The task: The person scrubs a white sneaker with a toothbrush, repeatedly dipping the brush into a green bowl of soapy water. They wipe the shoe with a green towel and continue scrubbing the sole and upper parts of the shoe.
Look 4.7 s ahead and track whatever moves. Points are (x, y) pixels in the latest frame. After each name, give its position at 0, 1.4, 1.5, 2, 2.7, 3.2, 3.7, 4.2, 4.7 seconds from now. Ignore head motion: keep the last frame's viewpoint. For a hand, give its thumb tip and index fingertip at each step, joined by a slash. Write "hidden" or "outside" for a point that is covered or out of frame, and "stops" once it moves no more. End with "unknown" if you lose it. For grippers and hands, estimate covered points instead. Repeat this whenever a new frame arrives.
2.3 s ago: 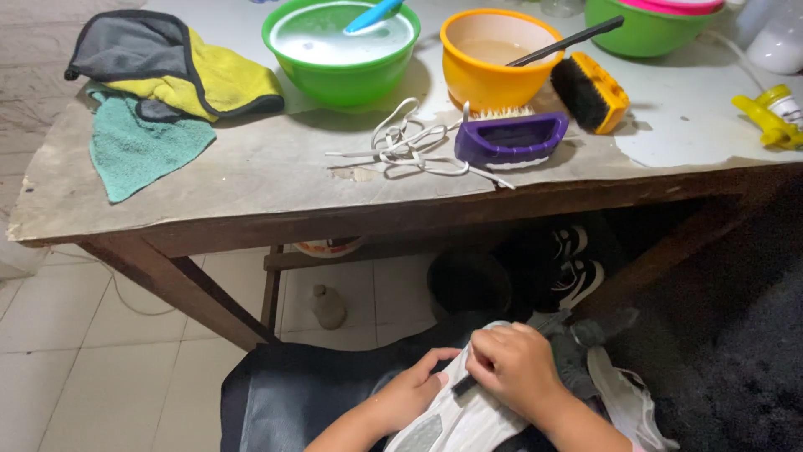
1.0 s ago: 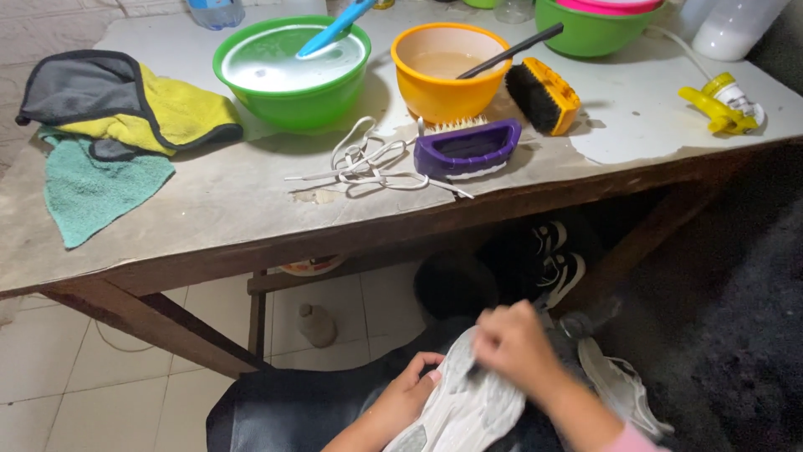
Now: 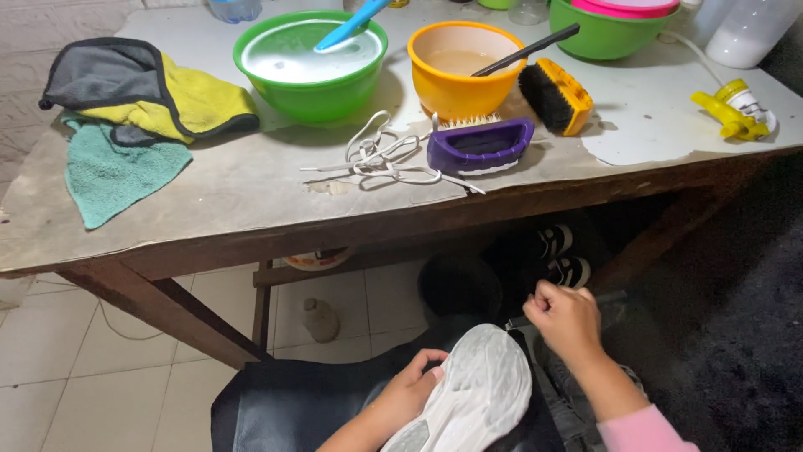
white sneaker: (467, 402) (458, 403) (458, 405) (461, 407) (460, 408) (455, 411) (464, 409) (460, 402) (446, 409)
dark gray toothbrush: (567, 310) (556, 345) (552, 346) (567, 316) (561, 313) (511, 339) (548, 311) (550, 328) (575, 320)
right hand: (533, 302)/(546, 313) (514, 342)/(522, 361) (506, 351)/(506, 362) (540, 303)/(547, 313) (528, 304)/(538, 311) (470, 355)/(482, 364) (514, 304)/(520, 311) (506, 317)/(521, 329) (542, 316)/(546, 324)

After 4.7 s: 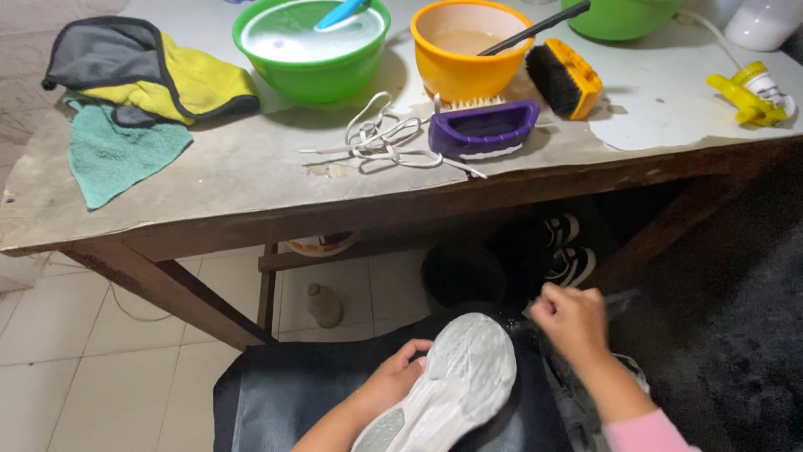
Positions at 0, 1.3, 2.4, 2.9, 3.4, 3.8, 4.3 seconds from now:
white sneaker: (445, 394) (451, 394) (455, 395) (453, 386) (448, 363) (422, 377) (423, 392)
dark gray toothbrush: (577, 309) (584, 324) (577, 305) (573, 306) (524, 271) (497, 285) (474, 307)
left hand: (428, 358)/(438, 353) (425, 356)/(439, 351) (430, 356)/(445, 352) (432, 346)/(442, 353) (396, 343)/(418, 292) (366, 327)/(422, 285) (373, 375)/(426, 313)
right hand: (545, 304)/(548, 312) (543, 317)/(549, 339) (543, 297)/(552, 303) (543, 299)/(561, 312) (486, 252)/(506, 281) (446, 264)/(477, 303) (418, 289)/(453, 322)

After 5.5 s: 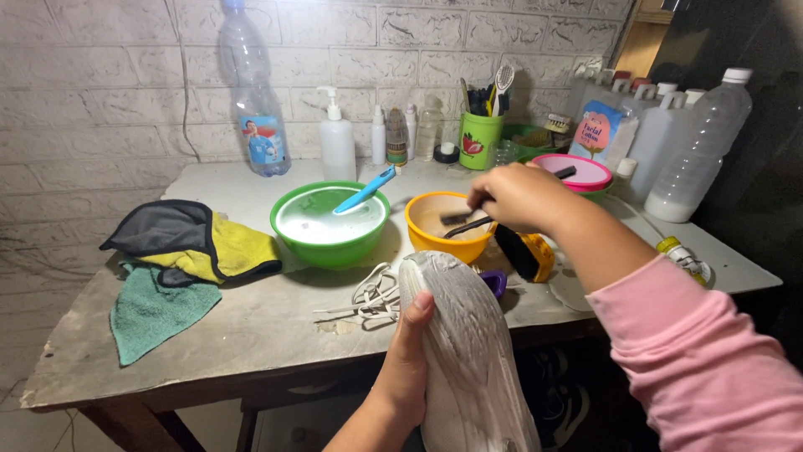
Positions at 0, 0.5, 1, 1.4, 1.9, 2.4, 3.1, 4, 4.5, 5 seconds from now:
white sneaker: (469, 364) outside outside outside outside outside outside outside outside outside
dark gray toothbrush: (509, 195) (560, 294) outside (544, 426) outside (541, 414) outside outside (540, 418) outside
left hand: (425, 297)/(453, 277) outside/(431, 346) unknown
right hand: (490, 203)/(470, 206) (511, 286)/(489, 276) outside (486, 424)/outside outside (479, 420)/(511, 446) outside outside (487, 428)/outside outside

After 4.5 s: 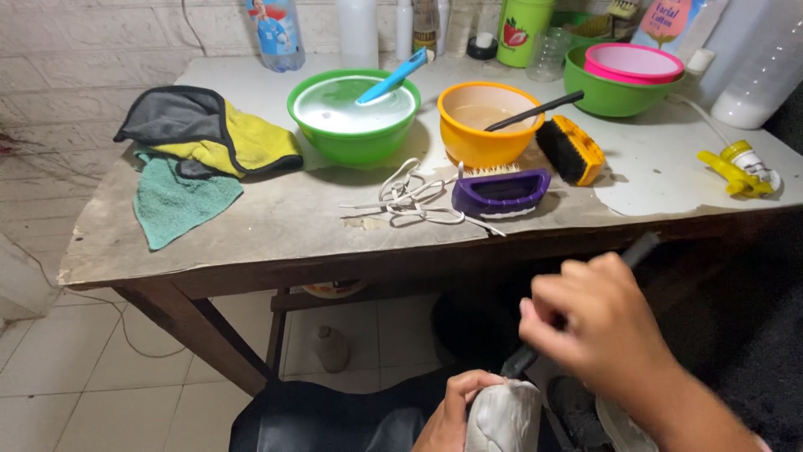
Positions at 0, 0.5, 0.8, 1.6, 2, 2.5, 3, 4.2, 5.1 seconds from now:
white sneaker: (503, 424) (480, 421) (471, 411) (461, 408) (449, 409) (479, 411) (460, 407) stops
dark gray toothbrush: (581, 305) (552, 351) (546, 322) (538, 347) (504, 377) (577, 311) (512, 365) (542, 330) (548, 322)
left hand: (512, 443)/(491, 377) (483, 448)/(471, 368) (455, 445)/(456, 354) (437, 429)/(450, 349) (415, 385)/(447, 339) (433, 407)/(459, 351) (420, 380)/(453, 340) (405, 361)/(440, 328) (399, 366)/(435, 333)
right hand: (521, 313)/(556, 338) (503, 345)/(536, 376) (503, 316)/(525, 346) (495, 322)/(516, 356) (463, 347)/(494, 384) (538, 292)/(550, 320) (478, 344)/(498, 383) (502, 313)/(519, 344) (508, 312)/(520, 342)

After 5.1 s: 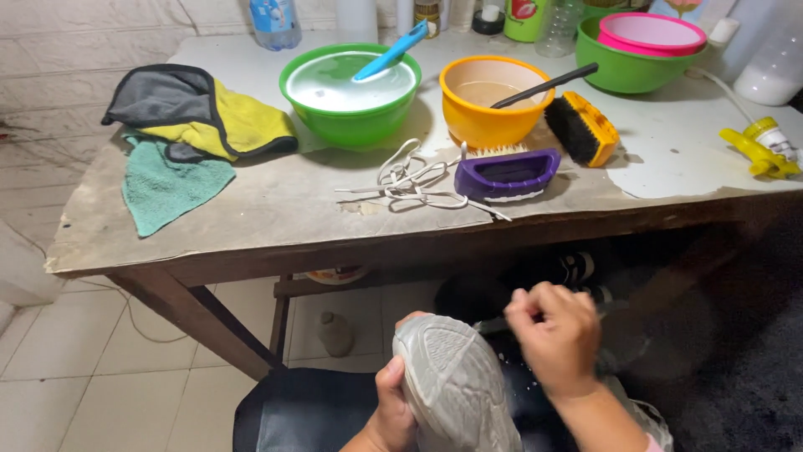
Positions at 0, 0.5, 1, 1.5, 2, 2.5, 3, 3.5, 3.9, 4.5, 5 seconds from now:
white sneaker: (460, 397) (453, 391) (458, 395) (449, 385) (451, 391) (439, 386) (449, 392) (440, 385) (445, 393) (440, 386) (450, 389)
dark gray toothbrush: (552, 311) (500, 373) (561, 319) (499, 371) (552, 315) (492, 380) (549, 330) (502, 377) (521, 359) (502, 388) (547, 311)
left hand: (396, 357)/(434, 323) (398, 353)/(432, 320) (392, 346)/(427, 316) (393, 336)/(448, 327) (381, 340)/(436, 330) (377, 335)/(434, 329) (377, 336)/(432, 327) (377, 333)/(436, 327) (374, 335)/(430, 329) (375, 327)/(430, 327) (380, 326)/(434, 325)
right hand: (510, 301)/(523, 333) (470, 351)/(496, 388) (522, 306)/(535, 336) (477, 345)/(507, 384) (518, 303)/(525, 328) (468, 356)/(496, 388) (512, 315)/(526, 345) (485, 349)/(507, 389) (496, 340)/(511, 373) (486, 375)/(487, 396) (509, 305)/(524, 336)

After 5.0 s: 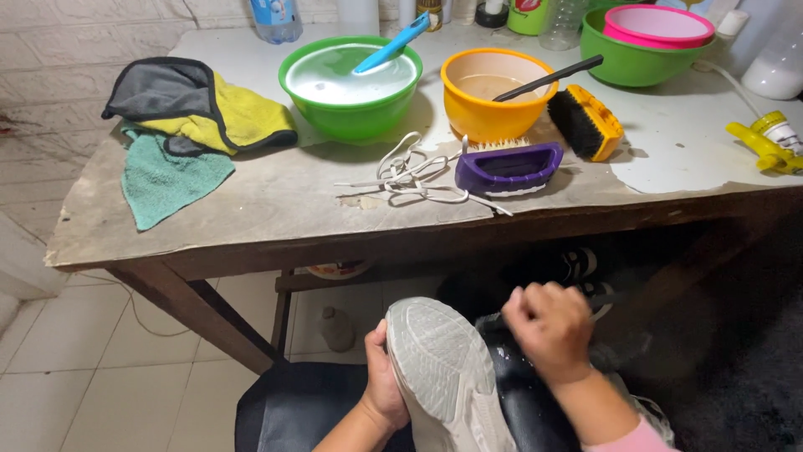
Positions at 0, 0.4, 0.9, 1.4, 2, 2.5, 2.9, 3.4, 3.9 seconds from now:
white sneaker: (452, 385) (450, 383) (447, 384) (449, 385) (451, 381) (456, 376) (476, 302) (478, 192) (495, 353)
dark gray toothbrush: (550, 309) (557, 317) (529, 350) (550, 333) (576, 309) (541, 352) (616, 256) (567, 59) (547, 81)
left hand: (382, 322)/(436, 322) (382, 323)/(438, 326) (383, 324)/(437, 327) (385, 319)/(441, 323) (387, 320)/(445, 324) (394, 325)/(465, 332) (486, 340)/(467, 274) (463, 130)/(455, 116) (472, 351)/(494, 373)
right hand: (511, 303)/(526, 334) (519, 313)/(533, 340) (494, 344)/(513, 370) (516, 322)/(526, 353) (536, 302)/(554, 336) (504, 346)/(526, 377) (577, 225)/(585, 254) (522, 59)/(523, 52) (503, 398)/(474, 375)

